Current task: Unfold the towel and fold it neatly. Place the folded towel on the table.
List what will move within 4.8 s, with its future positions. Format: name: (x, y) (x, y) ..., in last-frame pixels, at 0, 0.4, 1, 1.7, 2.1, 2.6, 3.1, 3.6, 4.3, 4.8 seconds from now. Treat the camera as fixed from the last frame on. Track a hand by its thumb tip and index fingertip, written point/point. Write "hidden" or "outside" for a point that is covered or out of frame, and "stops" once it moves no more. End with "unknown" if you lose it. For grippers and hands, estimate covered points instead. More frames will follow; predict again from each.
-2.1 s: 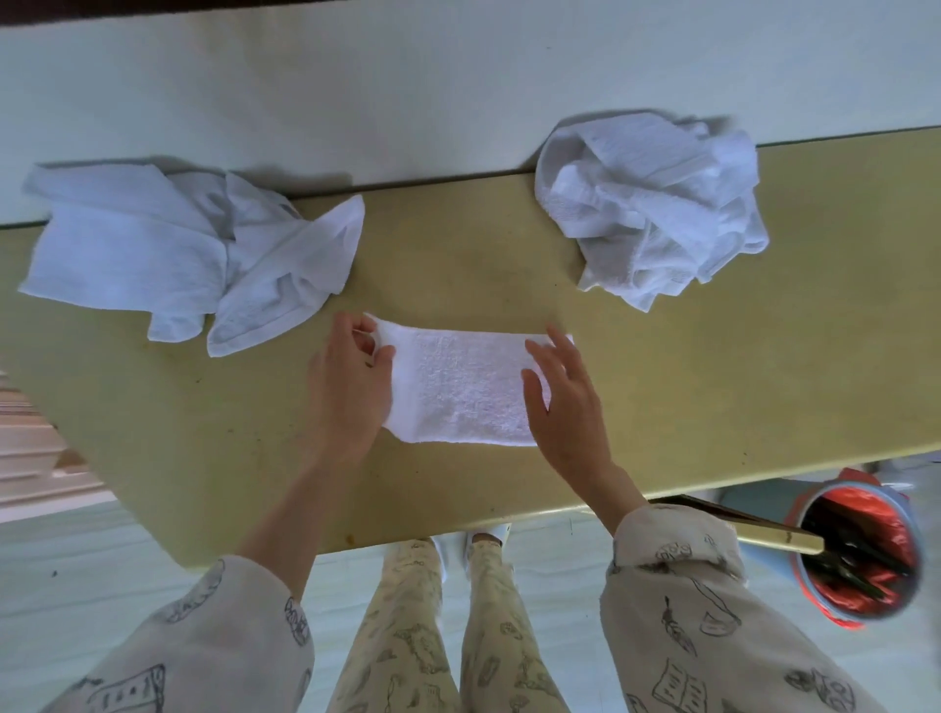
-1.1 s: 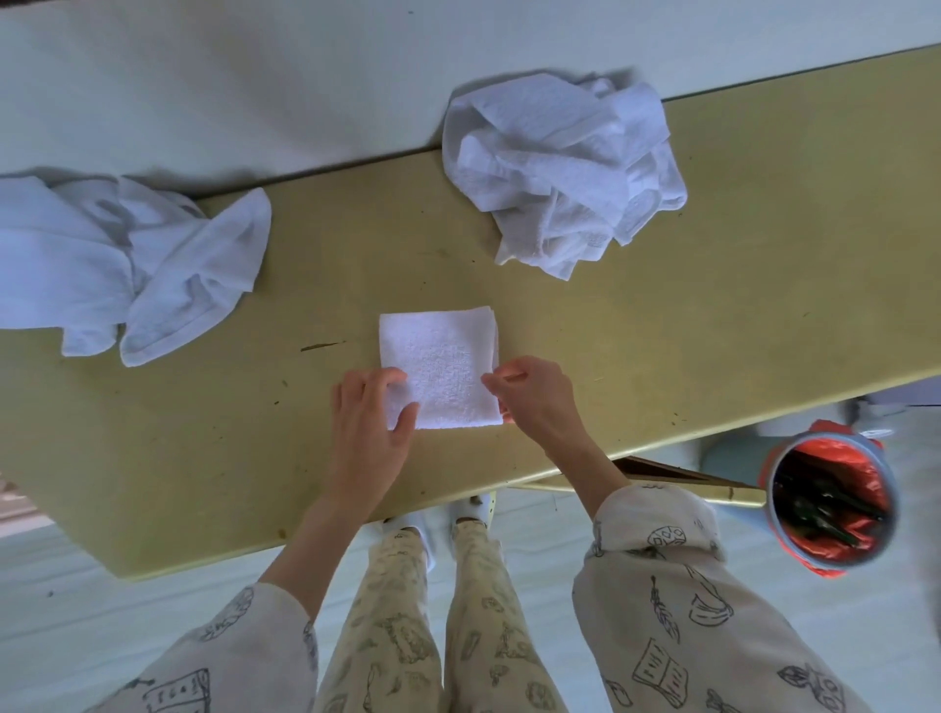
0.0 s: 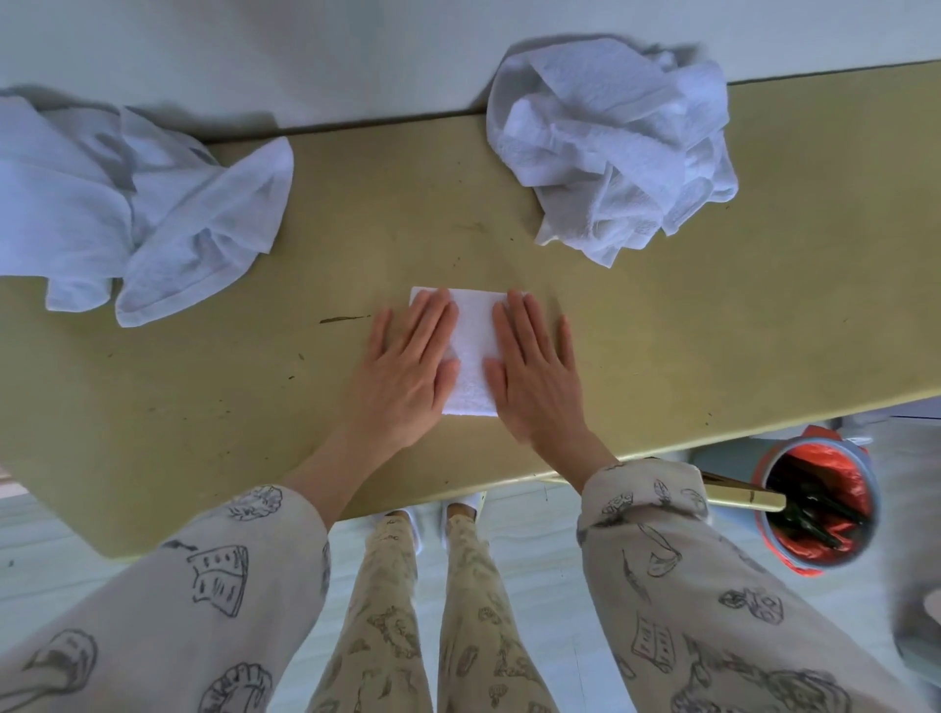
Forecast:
white terry towel: (469, 353) (470, 352) (447, 365) outside hidden hidden hidden hidden outside outside
left hand: (448, 357)/(442, 309) (436, 354)/(415, 302) (403, 365)/(399, 350) outside unknown
right hand: (491, 356)/(503, 311) (509, 349)/(528, 301) (477, 351)/(517, 306) outside unknown

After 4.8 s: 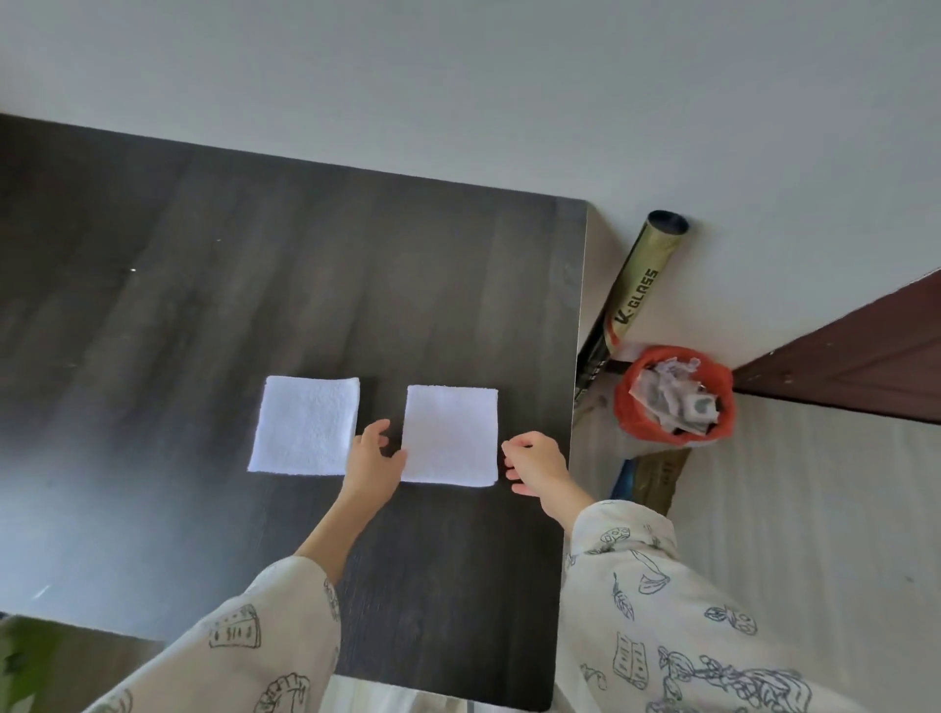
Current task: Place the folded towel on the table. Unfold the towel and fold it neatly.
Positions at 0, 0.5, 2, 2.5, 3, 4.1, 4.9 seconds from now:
left hand: (404, 449)/(386, 420) (540, 652)/(543, 610) unknown
right hand: (509, 445)/(507, 443) outside unknown

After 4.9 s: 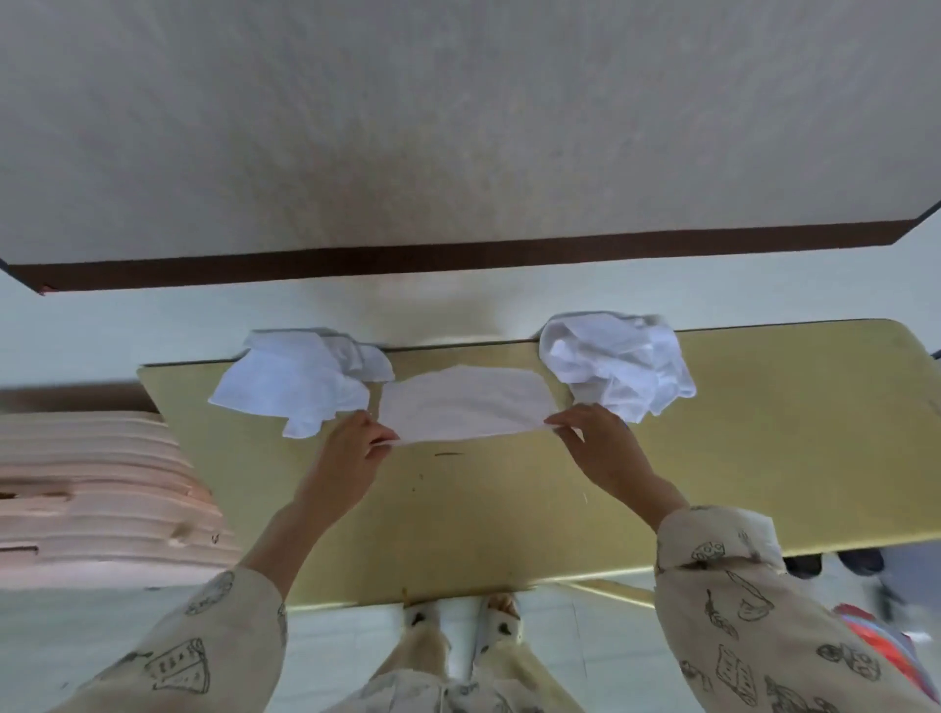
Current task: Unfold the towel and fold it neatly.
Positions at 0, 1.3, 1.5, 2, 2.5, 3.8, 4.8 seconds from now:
white towel with small tag: (468, 404) (469, 511) (469, 510) (471, 511) (472, 514) (469, 509) (463, 509)
left hand: (386, 442)/(392, 435) (387, 486)/(386, 489) (389, 486)/(386, 487) (435, 473)/(433, 474) (449, 473)/(446, 474) (440, 512)/(447, 492) (416, 489)/(394, 477)
right hand: (556, 423)/(545, 420) (534, 458)/(536, 462) (537, 459)/(538, 461) (491, 462)/(489, 461) (482, 467)/(485, 467) (483, 504)/(481, 479) (482, 499)/(488, 467)

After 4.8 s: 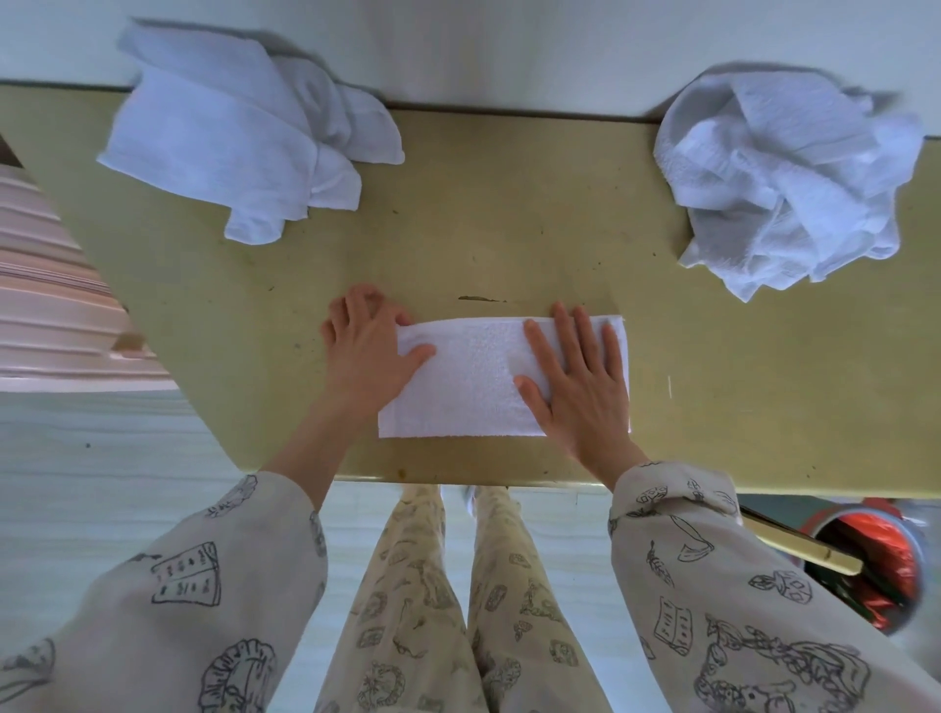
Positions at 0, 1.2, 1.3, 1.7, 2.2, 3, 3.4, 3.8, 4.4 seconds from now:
white towel with small tag: (493, 376) (495, 362) (488, 347) (506, 314) (549, 323) stops
left hand: (428, 342)/(398, 319) (383, 300)/(374, 307) (373, 289)/(368, 297) (422, 229)/(415, 230) (601, 278)/(586, 271) (506, 380)/(512, 342) (493, 374)/(511, 351) (491, 366)/(502, 349) (533, 328)/(524, 274)
right hand: (522, 369)/(536, 323) (519, 363)/(531, 310) (513, 348)/(525, 298) (584, 299)/(571, 286) (627, 320)/(600, 312) (599, 353)/(595, 356) (607, 362)/(602, 364) (604, 359)/(604, 359) (568, 333)/(583, 289)

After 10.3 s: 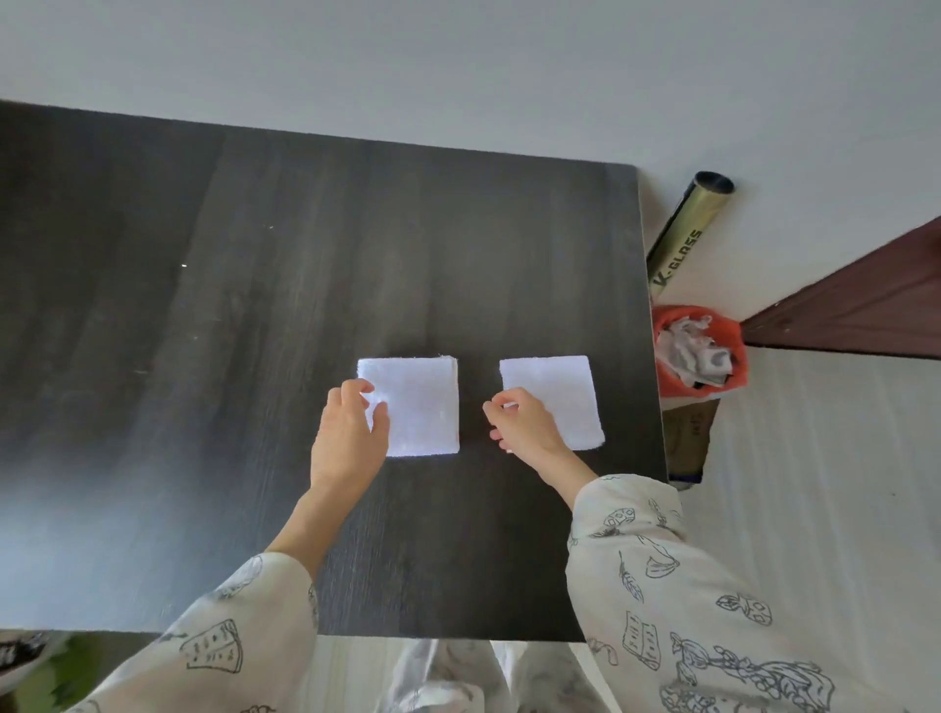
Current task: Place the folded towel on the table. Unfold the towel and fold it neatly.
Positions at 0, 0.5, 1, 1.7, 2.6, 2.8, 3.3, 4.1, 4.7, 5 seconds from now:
left hand: (381, 399)/(368, 384) (929, 658)/(927, 610) outside outside outside outside outside unknown
right hand: (485, 399)/(491, 396) outside outside unknown

